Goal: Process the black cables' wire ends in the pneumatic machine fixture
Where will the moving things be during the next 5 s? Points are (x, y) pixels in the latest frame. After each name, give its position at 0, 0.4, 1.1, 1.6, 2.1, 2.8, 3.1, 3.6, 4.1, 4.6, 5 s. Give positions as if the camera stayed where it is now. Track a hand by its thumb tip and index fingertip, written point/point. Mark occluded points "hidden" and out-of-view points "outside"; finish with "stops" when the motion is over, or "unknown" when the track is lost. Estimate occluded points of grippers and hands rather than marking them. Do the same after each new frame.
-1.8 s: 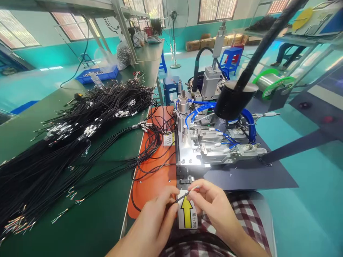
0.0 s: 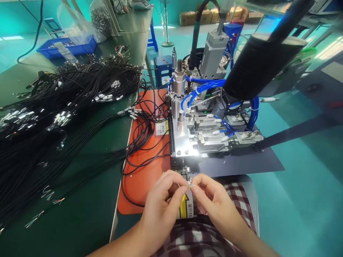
left hand: (189, 187)/(190, 186) (193, 186)/(188, 190) (194, 194)/(190, 194) (191, 189)/(188, 193) (190, 185)/(186, 192) (191, 184)/(185, 191) (190, 186)/(188, 191) (180, 177)/(186, 179) (177, 176)/(186, 172) stops
right hand: (190, 184)/(195, 195) (191, 185)/(193, 193) (193, 184)/(197, 194) (193, 182)/(193, 189) (191, 185)/(193, 193) (190, 183)/(191, 188) (192, 185)/(194, 193) (194, 170)/(199, 178) (192, 166)/(196, 173) (196, 169)/(196, 175) (194, 167)/(197, 174)

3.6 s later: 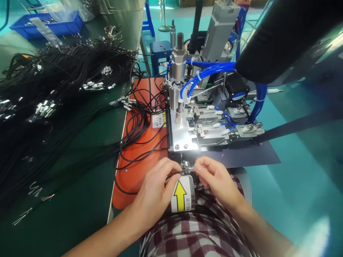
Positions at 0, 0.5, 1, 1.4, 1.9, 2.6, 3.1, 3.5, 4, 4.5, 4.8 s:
left hand: (178, 172)/(184, 174) (175, 171)/(184, 166) stops
right hand: (192, 164)/(197, 172) (190, 161)/(194, 168) (194, 163)/(194, 169) (192, 161)/(195, 168) (192, 162)/(194, 168) (192, 163)/(193, 169) (191, 162)/(193, 168) (191, 162)/(193, 168) (191, 160)/(193, 165) (193, 161)/(193, 167) (190, 162)/(188, 163)

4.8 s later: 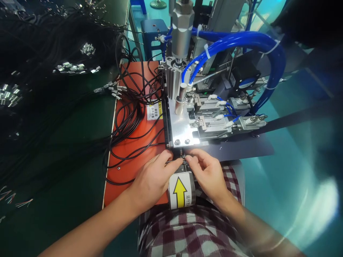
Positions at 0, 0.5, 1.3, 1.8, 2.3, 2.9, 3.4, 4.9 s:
left hand: (171, 167)/(182, 160) (171, 167)/(182, 160) (172, 167)/(182, 160) (172, 168)/(182, 160) (171, 167)/(182, 159) (170, 166)/(181, 160) (169, 166)/(182, 160) (142, 190)/(141, 167)
right hand: (188, 157)/(186, 158) (189, 156)/(190, 160) (190, 164)/(190, 167) (192, 160)/(191, 164) (189, 154)/(190, 162) (188, 153)/(191, 165) (189, 155)/(191, 164) (199, 165)/(200, 175)

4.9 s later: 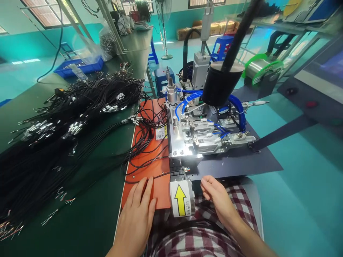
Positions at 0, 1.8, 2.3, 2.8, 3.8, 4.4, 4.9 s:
black cable with stripped wire ends: hidden (117, 166) (145, 156) (143, 160) (126, 180) (127, 176) (127, 176)
left hand: (151, 198)/(151, 178) (101, 175)/(109, 170) (170, 193)/(184, 185) (167, 192)/(169, 197) (185, 181)/(188, 172) (184, 182)/(189, 175) (185, 178)/(181, 184)

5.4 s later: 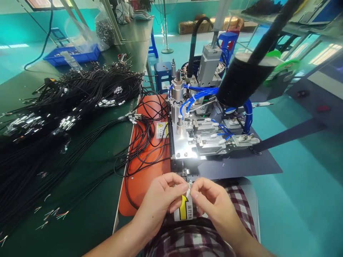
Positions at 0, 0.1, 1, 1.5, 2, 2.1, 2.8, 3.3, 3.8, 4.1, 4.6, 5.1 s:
left hand: (190, 184)/(186, 189) (190, 185)/(187, 191) (194, 190)/(189, 196) (193, 186)/(188, 193) (191, 184)/(186, 190) (191, 184)/(186, 191) (188, 183)/(185, 190) (189, 183)/(185, 191) (190, 183)/(186, 190) (190, 182)/(186, 190) (191, 184)/(186, 191) (190, 183)/(187, 188)
right hand: (191, 190)/(195, 199) (193, 188)/(195, 196) (194, 182)/(195, 191) (192, 183)/(194, 192) (190, 181)/(189, 184) (189, 182)/(190, 187) (189, 185)/(191, 189) (188, 185)/(192, 190) (187, 184)/(192, 189) (188, 183)/(192, 191) (190, 183)/(191, 189) (190, 180)/(194, 189)

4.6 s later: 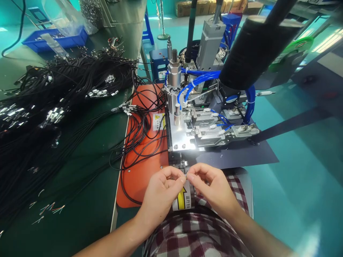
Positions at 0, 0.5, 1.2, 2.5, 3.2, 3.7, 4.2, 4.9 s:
left hand: (188, 175)/(183, 182) (188, 174)/(185, 180) (178, 173)/(184, 169) (179, 169)/(184, 166) stops
right hand: (187, 174)/(189, 180) (188, 172)/(192, 180) (188, 161)/(192, 168) stops

